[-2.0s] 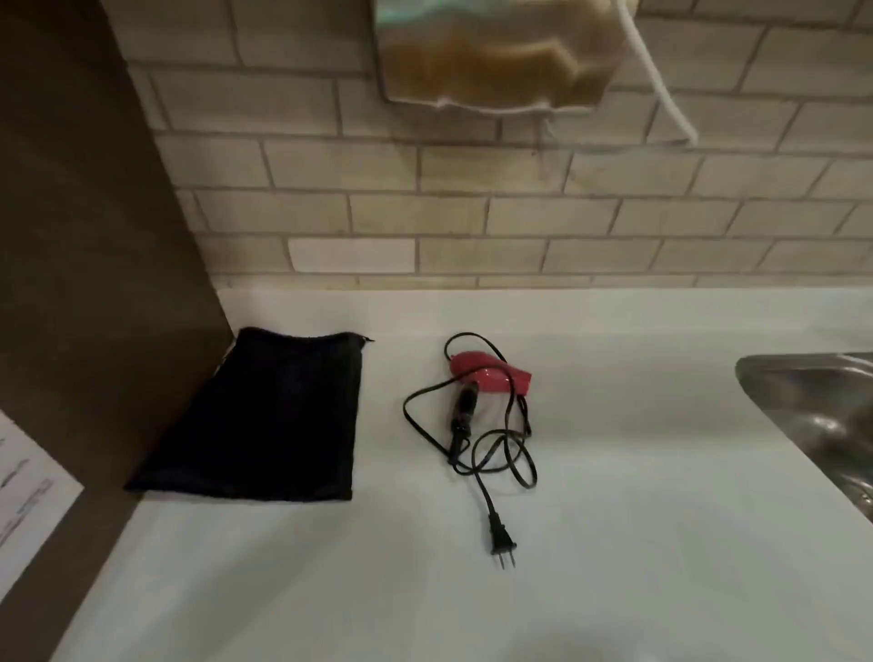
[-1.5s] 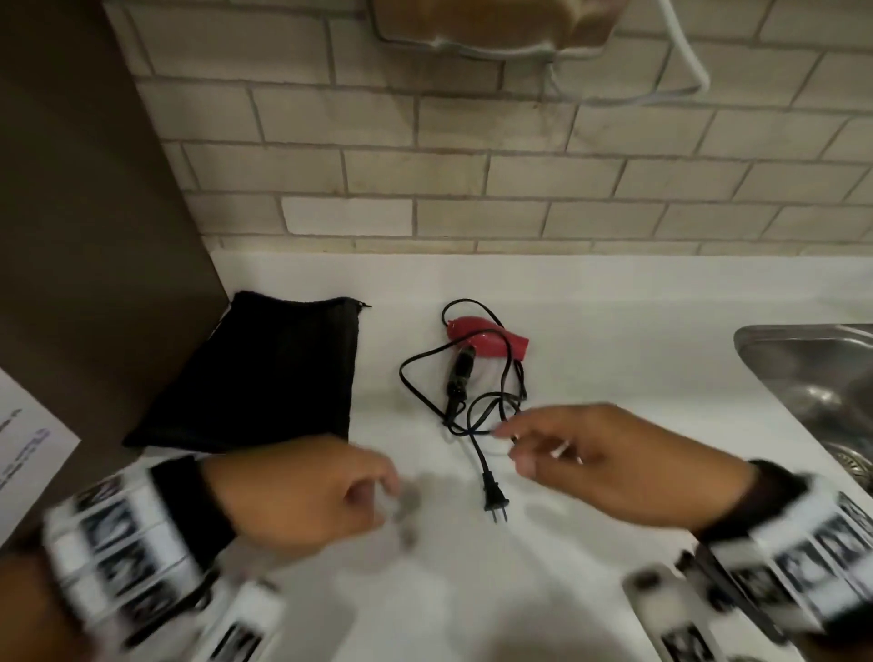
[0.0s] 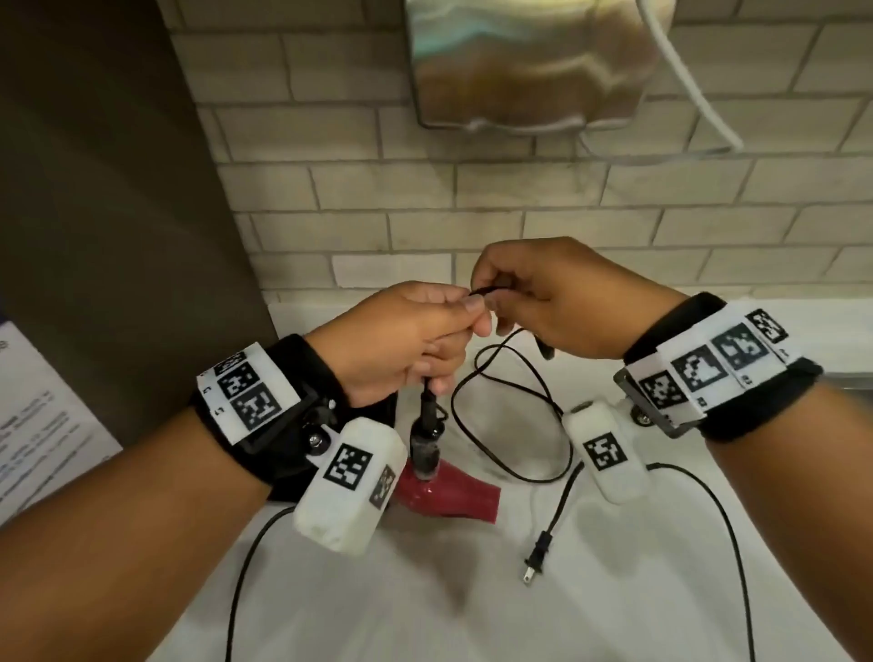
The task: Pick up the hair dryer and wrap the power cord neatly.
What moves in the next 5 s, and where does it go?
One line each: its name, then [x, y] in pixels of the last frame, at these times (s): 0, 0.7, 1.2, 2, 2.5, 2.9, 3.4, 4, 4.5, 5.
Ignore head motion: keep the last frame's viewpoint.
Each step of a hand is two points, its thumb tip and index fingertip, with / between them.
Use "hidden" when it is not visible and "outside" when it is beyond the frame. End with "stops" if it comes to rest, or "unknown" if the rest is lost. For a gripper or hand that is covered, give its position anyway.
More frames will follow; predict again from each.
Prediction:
red hair dryer with black cord: [438, 489] [384, 480] [334, 440] [338, 479] [396, 519] [370, 503] [353, 436] [366, 499] [393, 441] [397, 557]
left hand: [478, 303]/[479, 333] [360, 214]/[418, 200] [464, 316]/[491, 340] [352, 239]/[395, 218] [403, 264]/[368, 321] [343, 226]/[372, 243] [420, 280]/[422, 357] [363, 224]/[336, 293] [435, 274]/[458, 289] [398, 255]/[356, 328]
right hand: [486, 291]/[480, 296] [482, 385]/[487, 407] [429, 310]/[459, 322] [419, 388]/[452, 403] [433, 270]/[418, 279] [421, 372]/[401, 377] [417, 292]/[431, 296] [459, 313]/[445, 329] [436, 347]/[447, 345] [464, 261]/[477, 285]

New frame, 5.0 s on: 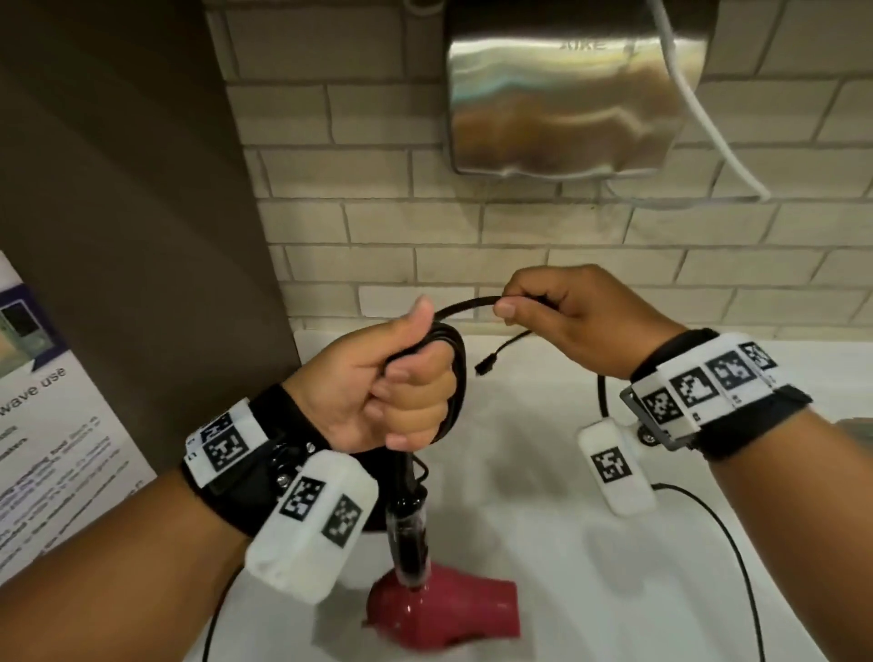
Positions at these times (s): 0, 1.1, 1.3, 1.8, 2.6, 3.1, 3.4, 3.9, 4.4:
red hair dryer with black cord: [434, 605] [436, 572] [471, 598] [328, 493] [475, 620] [364, 482] [421, 546] [446, 571] [458, 545]
left hand: [441, 300]/[398, 369] [472, 299]/[457, 391] [434, 266]/[399, 348] [241, 208]/[275, 242] [465, 312]/[428, 392] [336, 247]/[359, 291] [467, 330]/[480, 374] [444, 281]/[444, 371] [492, 304]/[494, 357]
right hand: [498, 303]/[510, 326] [514, 292]/[534, 299] [510, 312]/[518, 337] [552, 426]/[595, 453] [546, 252]/[537, 262] [478, 415]/[470, 416] [465, 381]/[466, 379] [450, 281]/[470, 306] [452, 251]/[473, 287]

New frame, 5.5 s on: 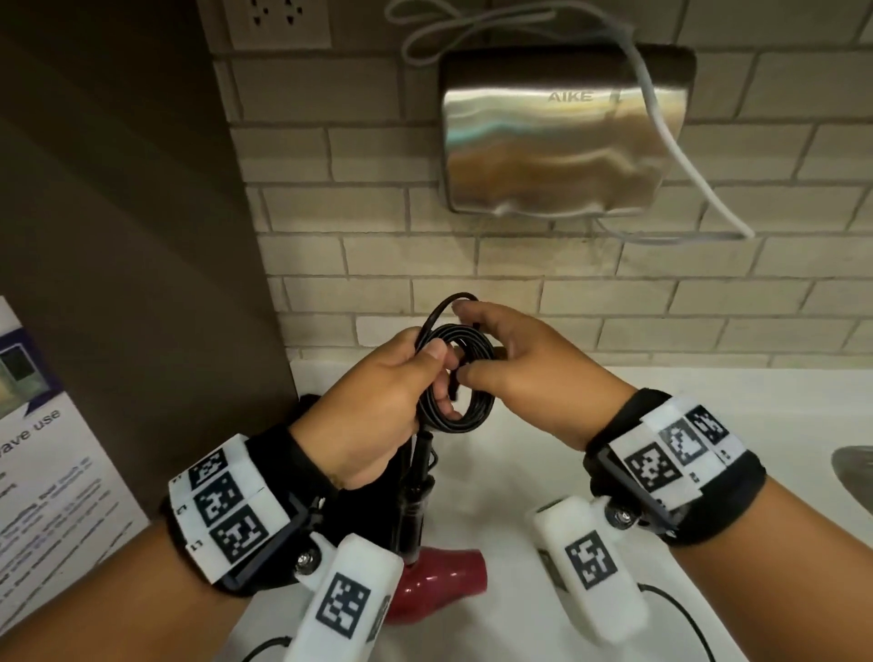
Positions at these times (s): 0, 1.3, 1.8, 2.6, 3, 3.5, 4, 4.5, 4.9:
red hair dryer with black cord: [424, 580] [443, 549] [429, 503] [405, 497] [444, 532] [442, 525] [480, 557] [467, 567] [500, 518]
left hand: [436, 344]/[455, 364] [454, 338]/[464, 352] [440, 341]/[442, 362] [423, 345]/[423, 358] [453, 351]/[454, 361] [452, 353]/[461, 367] [484, 380]/[495, 390] [503, 387]/[490, 385] [437, 397]/[437, 417]
right hand: [459, 366]/[452, 301] [468, 350]/[467, 337] [445, 382]/[432, 374] [548, 356]/[529, 355] [495, 354]/[471, 350] [464, 395]/[453, 383] [468, 442]/[453, 413] [479, 440]/[466, 379] [549, 414]/[571, 394]

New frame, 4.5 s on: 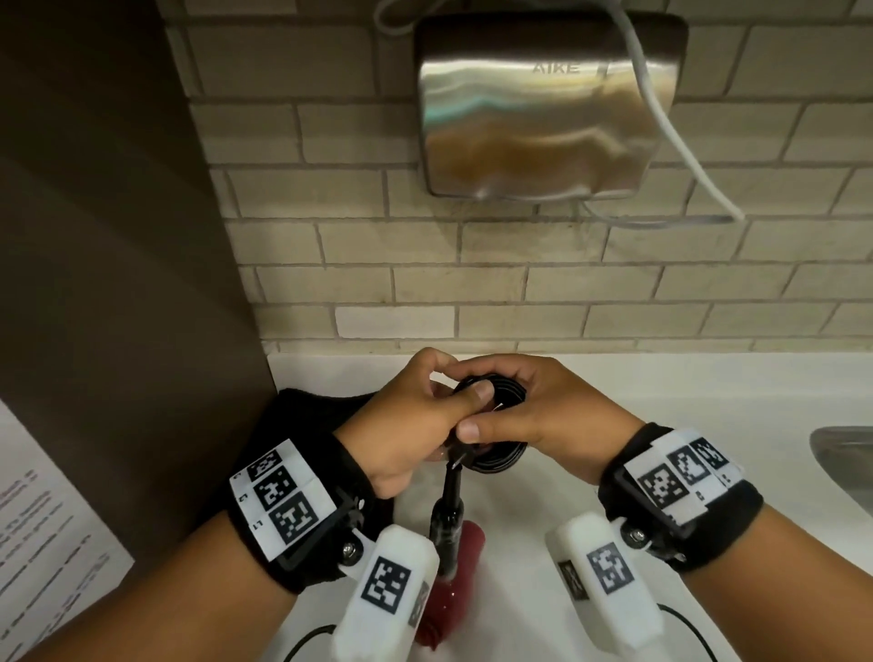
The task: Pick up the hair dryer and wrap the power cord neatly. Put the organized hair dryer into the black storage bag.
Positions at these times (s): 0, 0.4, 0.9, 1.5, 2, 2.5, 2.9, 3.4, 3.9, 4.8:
red hair dryer with black cord: [449, 586] [484, 533] [510, 516] [487, 483] stops
black drawstring storage bag: [307, 426] [307, 426] [307, 426] [307, 426] [307, 426] [276, 503] [326, 474] [328, 458] [340, 457] [390, 442]
left hand: [488, 380]/[474, 378] [419, 391]/[420, 412] [383, 466]/[385, 482] [318, 476]/[323, 487] [312, 491]/[293, 505] [379, 418]/[351, 427] [373, 462]/[388, 452] [361, 395]/[360, 422] [322, 437]/[365, 442] [321, 476]/[363, 404]
right hand: [463, 438]/[449, 373] [535, 406]/[557, 385] [589, 459]/[620, 472] [616, 453]/[621, 439] [365, 470]/[396, 443] [339, 507]/[343, 507] [438, 398]/[417, 434] [372, 421]/[388, 413] [408, 487]/[376, 455] [523, 434]/[498, 403]

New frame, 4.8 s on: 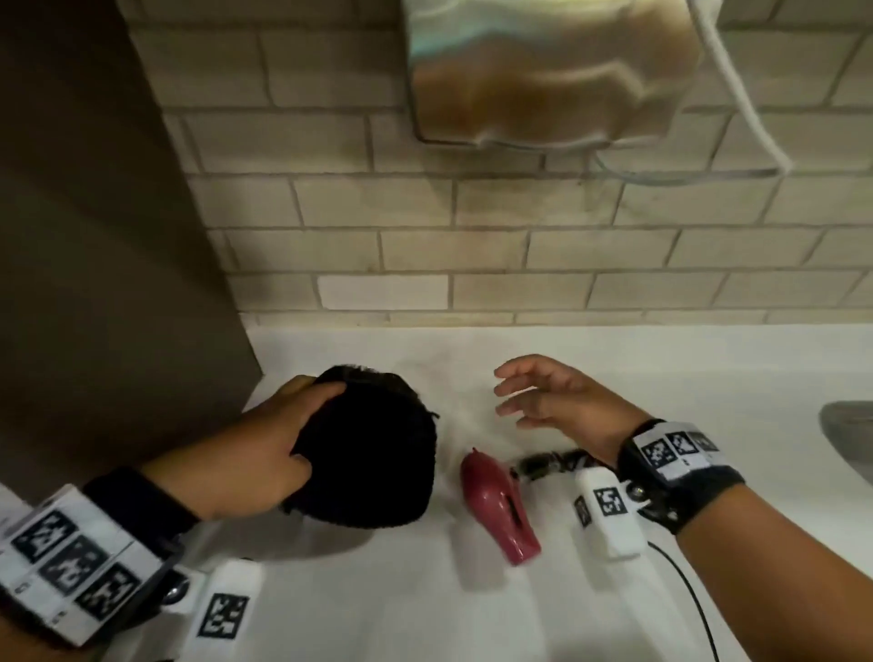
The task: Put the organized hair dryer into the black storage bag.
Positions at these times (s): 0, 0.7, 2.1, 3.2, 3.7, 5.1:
black drawstring storage bag: [363, 450] [369, 485] [359, 460] [391, 461] [361, 432] [322, 465]
left hand: [300, 467]/[348, 385] [318, 477]/[362, 407] [430, 544]/[425, 424] [387, 368]/[407, 366] [276, 365]/[263, 374] [269, 375]/[266, 376]
right hand: [524, 417]/[496, 384] [587, 541]/[569, 500] [442, 454]/[436, 438] [451, 357]/[443, 368] [490, 325]/[474, 341] [378, 393]/[387, 390]

